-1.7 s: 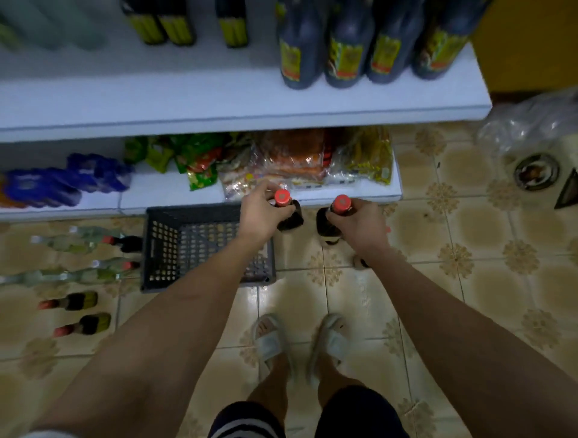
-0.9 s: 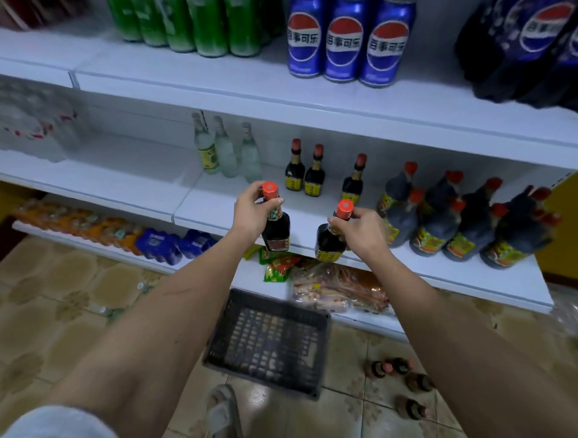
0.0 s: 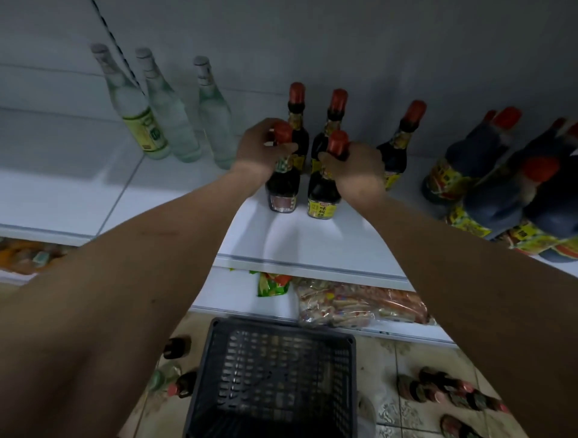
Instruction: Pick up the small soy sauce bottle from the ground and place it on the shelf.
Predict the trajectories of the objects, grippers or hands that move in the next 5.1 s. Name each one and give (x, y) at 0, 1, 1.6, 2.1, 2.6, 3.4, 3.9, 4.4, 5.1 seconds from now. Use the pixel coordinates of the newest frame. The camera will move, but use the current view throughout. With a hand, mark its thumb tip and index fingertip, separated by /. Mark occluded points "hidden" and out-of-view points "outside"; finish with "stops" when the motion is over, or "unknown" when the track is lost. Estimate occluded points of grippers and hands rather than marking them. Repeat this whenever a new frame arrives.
small yellow-label soy sauce bottle: (284, 176) (284, 173) (284, 173) (284, 173) (268, 166) stops
small yellow-label soy sauce bottle: (326, 183) (322, 177) (322, 177) (322, 177) (308, 172) stops
small yellow-label soy sauce bottle: (296, 126) (296, 126) (290, 105) (271, 125) stops
small yellow-label soy sauce bottle: (331, 126) (331, 126) (324, 128) (318, 129) stops
orange checkered-label soy sauce bottle: (458, 427) (458, 427) (458, 427) (458, 427) (458, 427) (458, 427) (458, 427) (462, 434) (470, 429)
left hand: (294, 149)/(288, 133) (265, 116)/(260, 112) (274, 148)/(283, 123) (264, 142)/(265, 134) (279, 192)/(272, 154) (391, 369)/(382, 369) (445, 416)/(438, 390) (431, 404)/(425, 388) (449, 396)/(436, 379)
right hand: (324, 152)/(340, 169) (361, 151)/(363, 134) unknown

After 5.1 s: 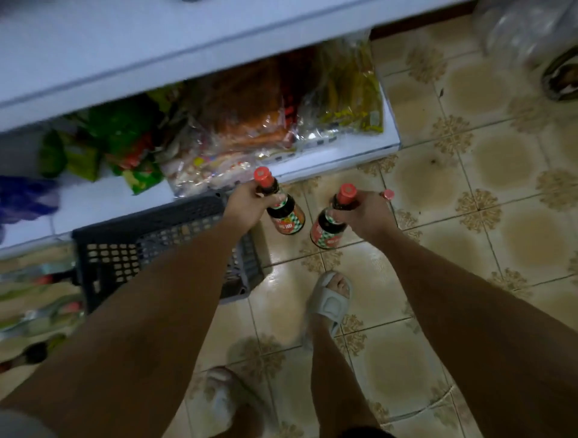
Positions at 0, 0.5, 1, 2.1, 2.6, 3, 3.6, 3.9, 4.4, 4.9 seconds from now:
orange checkered-label soy sauce bottle: (281, 207) (41, 205) outside hidden hidden outside outside outside outside outside
orange checkered-label soy sauce bottle: (331, 222) (118, 217) hidden hidden hidden hidden outside outside outside outside
left hand: (278, 197)/(271, 188) outside unknown
right hand: (327, 212)/(334, 205) (43, 197)/(104, 188) unknown

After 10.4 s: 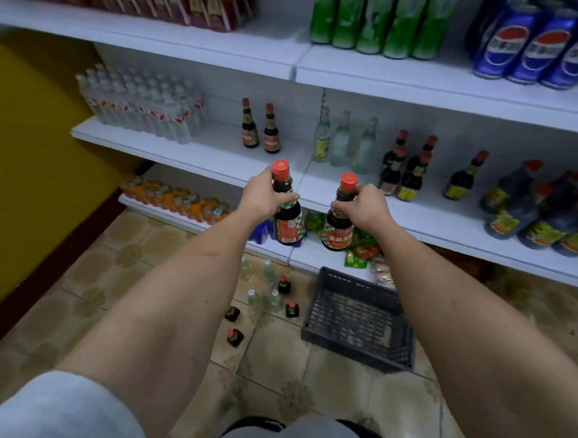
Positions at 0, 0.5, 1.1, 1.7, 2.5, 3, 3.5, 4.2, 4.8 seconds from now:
orange checkered-label soy sauce bottle: (286, 210) (245, 160) (241, 142) (231, 123) stops
orange checkered-label soy sauce bottle: (340, 219) (285, 171) (285, 151) (290, 140) stops
left hand: (296, 195)/(281, 177) (249, 144)/(240, 135) (245, 130)/(240, 123) (234, 114)/(229, 107) (228, 123)/(218, 123) (299, 161)/(296, 155) (347, 163)/(346, 153) (404, 166)/(389, 161) (386, 169)/(387, 160)
right hand: (329, 202)/(338, 200) (279, 153)/(287, 155) (282, 137)/(288, 141) (285, 128)/(291, 129) (287, 144)/(296, 149) (323, 163)/(335, 165) (373, 181)/(384, 179) (390, 201)/(396, 190) (381, 197)/(391, 187)

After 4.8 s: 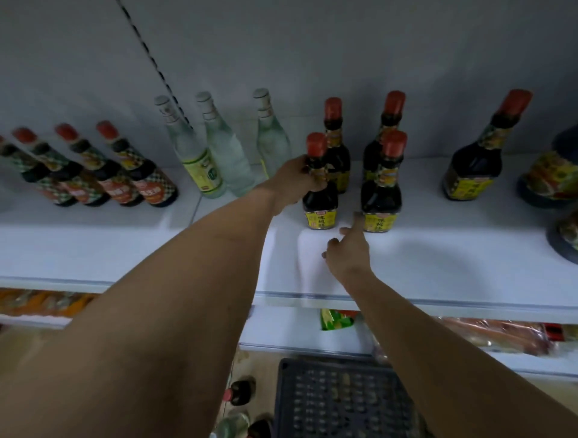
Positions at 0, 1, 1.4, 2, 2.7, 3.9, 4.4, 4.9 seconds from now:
left hand: (323, 188)/(321, 166) (253, 307)/(248, 276) outside outside outside outside unknown
right hand: (333, 241)/(347, 213) (297, 325)/(310, 303) outside outside outside outside unknown

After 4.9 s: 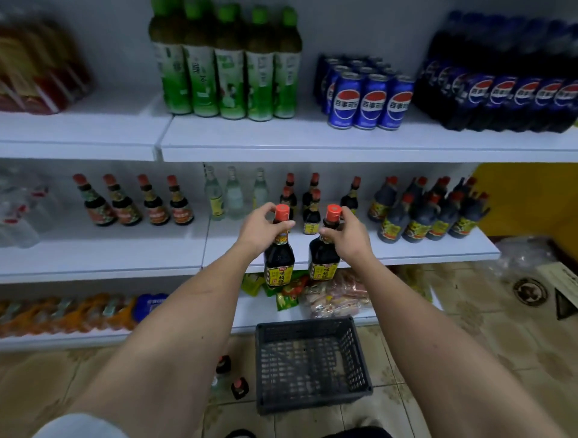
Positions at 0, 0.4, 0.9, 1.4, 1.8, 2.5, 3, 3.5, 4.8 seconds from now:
small yellow-label soy sauce bottle: (350, 198) (350, 198) (350, 198) (350, 198) (350, 198) (346, 195) (336, 184) (342, 194) (342, 194)
small yellow-label soy sauce bottle: (279, 253) (321, 236) (337, 228) (331, 228) (335, 223) (334, 226) (334, 226) (332, 224) (348, 214)
small yellow-label soy sauce bottle: (325, 250) (373, 233) (373, 212) (358, 213) (359, 211) (351, 214) (346, 210) (349, 200) (361, 201)
left hand: (299, 221)/(285, 218) (333, 215)/(325, 209) (347, 212)/(340, 206) (338, 215)/(330, 207) (346, 210)/(337, 203) (352, 203)/(352, 192) (350, 200)/(349, 190) (341, 210)/(340, 202) (367, 181)/(367, 178)
right hand: (319, 227)/(330, 219) (365, 219)/(372, 213) (366, 205)/(370, 198) (353, 207)/(356, 199) (367, 203)/(367, 196) (346, 182)/(345, 178) (339, 178)/(338, 171) (340, 220)/(340, 216) (361, 191)/(364, 186)

